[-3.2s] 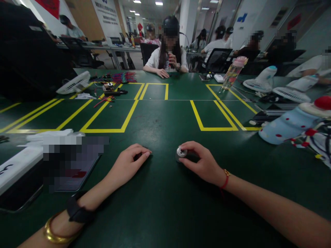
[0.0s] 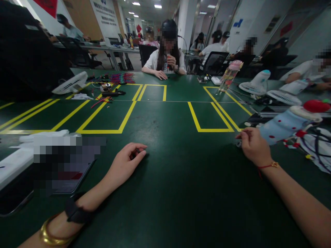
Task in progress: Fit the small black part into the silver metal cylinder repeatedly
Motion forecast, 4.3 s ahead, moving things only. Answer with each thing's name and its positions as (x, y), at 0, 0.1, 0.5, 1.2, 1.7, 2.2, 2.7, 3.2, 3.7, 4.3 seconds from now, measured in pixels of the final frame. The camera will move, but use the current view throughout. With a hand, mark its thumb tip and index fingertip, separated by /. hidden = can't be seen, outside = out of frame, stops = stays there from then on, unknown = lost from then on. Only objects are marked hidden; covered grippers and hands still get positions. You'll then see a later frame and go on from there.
silver metal cylinder: (239, 142) (242, 143) (253, 145) (253, 146) (253, 146) (253, 146) (253, 146) (183, 155) (178, 158) (182, 157)
small black part: hidden hidden hidden (259, 140) (259, 140) (258, 140) (227, 145) (185, 151) (179, 155) (173, 162)
left hand: (145, 152)/(146, 148) (145, 152)/(146, 148) (145, 152)/(147, 149) (145, 152)/(147, 149) (145, 153)/(147, 150) (145, 153)/(146, 150) (145, 153)/(147, 150) (145, 153)/(146, 150) (177, 154)/(180, 153) (171, 160)/(172, 157)
right hand: (242, 134)/(244, 132) (240, 133)/(243, 131) (266, 131)/(266, 131) (261, 142)/(263, 140) (260, 144)/(262, 139) (261, 143)/(261, 138) (252, 151)/(262, 141) (188, 162)/(186, 151) (178, 167)/(178, 150) (183, 164)/(182, 149)

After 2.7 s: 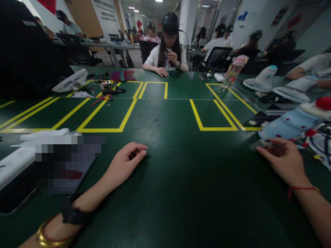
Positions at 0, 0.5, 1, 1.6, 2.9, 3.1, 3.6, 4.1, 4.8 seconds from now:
silver metal cylinder: (258, 145) (185, 155) (180, 158) (184, 157) (248, 143) (256, 141) stops
small black part: (231, 144) (187, 151) (181, 155) (175, 162) (251, 140) (261, 137) (262, 137) hidden hidden
left hand: (146, 152)/(148, 149) (146, 152)/(148, 149) (179, 154)/(182, 153) (172, 160)/(174, 157) (149, 152)/(151, 154) stops
right hand: (257, 150)/(268, 140) (190, 162)/(188, 151) (180, 167)/(180, 150) (186, 164)/(184, 149) (243, 137)/(243, 134) (264, 140)/(264, 138) (264, 139)/(268, 137) unknown

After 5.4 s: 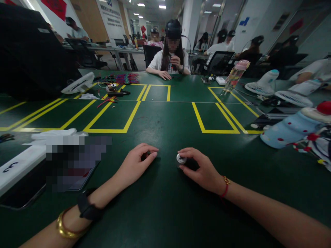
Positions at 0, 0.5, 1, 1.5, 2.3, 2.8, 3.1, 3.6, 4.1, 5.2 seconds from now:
silver metal cylinder: (182, 158) (182, 160) (183, 159) (210, 148) (257, 146) (257, 146) (257, 146) (257, 146) (257, 145) (181, 159)
small black part: (182, 157) (183, 157) (177, 166) (176, 164) (174, 166) (263, 140) (263, 141) hidden hidden (183, 156)
left hand: (158, 154)/(161, 152) (181, 157)/(185, 157) (177, 164)/(176, 163) (167, 158)/(169, 155) (153, 154)/(155, 157) (155, 157)/(157, 159) (154, 157)/(157, 159) (154, 157)/(156, 160) (154, 158)/(157, 160) (180, 152)/(182, 153)
right hand: (184, 168)/(180, 156) (181, 169)/(178, 153) (183, 169)/(181, 153) (211, 155)/(212, 140) (179, 170)/(176, 163) (265, 141)/(266, 140) (264, 143)/(267, 140) unknown

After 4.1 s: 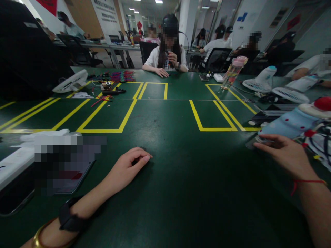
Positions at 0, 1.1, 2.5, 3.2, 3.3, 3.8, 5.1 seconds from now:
silver metal cylinder: (254, 143) (177, 159) (255, 144) (255, 144) (255, 144) (255, 144) (205, 150)
small black part: hidden (179, 155) (173, 161) (251, 140) (261, 138) (260, 139) (208, 146)
left hand: (150, 158)/(152, 160) (176, 152)/(178, 152) (145, 150)/(147, 149) (145, 151)/(148, 151) stops
right hand: (255, 143)/(259, 137) (179, 167)/(176, 153) (222, 156)/(225, 143) (250, 138)/(249, 135) (262, 139)/(262, 137) (262, 140)/(266, 140) (207, 158)/(210, 143)

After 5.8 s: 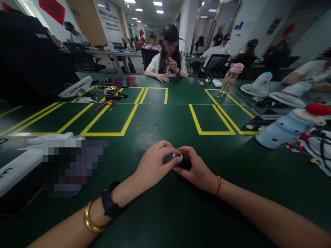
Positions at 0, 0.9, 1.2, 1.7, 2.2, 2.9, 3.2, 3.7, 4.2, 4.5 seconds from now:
silver metal cylinder: (177, 159) (219, 143) (252, 146) (252, 147) (252, 147) (252, 147) (252, 147) (252, 147) (191, 157) (178, 159)
small black part: (179, 156) (173, 163) (173, 163) (172, 161) (259, 141) (257, 142) (257, 142) (228, 147) (193, 153) (178, 157)
left hand: (178, 156)/(181, 154) (158, 158)/(159, 153) (145, 151)/(145, 152) (146, 154)/(146, 155) (147, 155)/(148, 156) (146, 156)/(148, 157) (147, 156)/(148, 157) (146, 156)/(148, 157) (147, 156)/(148, 158) (153, 156)/(156, 154)
right hand: (178, 170)/(178, 150) (218, 149)/(222, 137) (248, 149)/(262, 139) (176, 163)/(174, 160) (261, 142)/(263, 140) (259, 145)/(262, 143) (256, 148)/(259, 140) (252, 150)/(260, 143) (196, 163)/(193, 152) (179, 168)/(178, 150)

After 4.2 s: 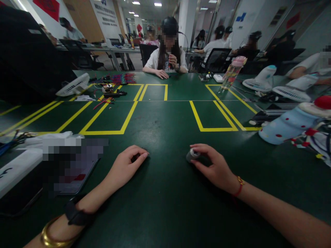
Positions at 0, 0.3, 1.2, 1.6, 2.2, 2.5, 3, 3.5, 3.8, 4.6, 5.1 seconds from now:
silver metal cylinder: (192, 155) (179, 157) (181, 157) (251, 138) (254, 141) (254, 141) (254, 141) (254, 141) (254, 141) (195, 154) (180, 157)
small black part: (195, 151) (179, 155) (175, 161) (175, 162) (172, 163) (209, 152) (259, 135) (260, 136) (260, 136) (198, 150) (181, 154)
left hand: (147, 155)/(149, 156) (154, 155)/(157, 153) (174, 160)/(175, 156) (147, 150)/(149, 148) (148, 154)/(150, 152) (148, 154)/(151, 153) (148, 154)/(151, 153) (148, 154)/(150, 153) (148, 154)/(150, 153) (148, 154)/(151, 153) (180, 156)/(183, 154)
right hand: (198, 161)/(195, 149) (180, 166)/(179, 148) (183, 166)/(180, 149) (241, 143)/(249, 132) (177, 168)/(173, 161) (231, 136)/(230, 133) (260, 136)/(262, 135) (261, 138)/(263, 135) (263, 138)/(263, 135) (200, 160)/(199, 146) (180, 167)/(180, 149)

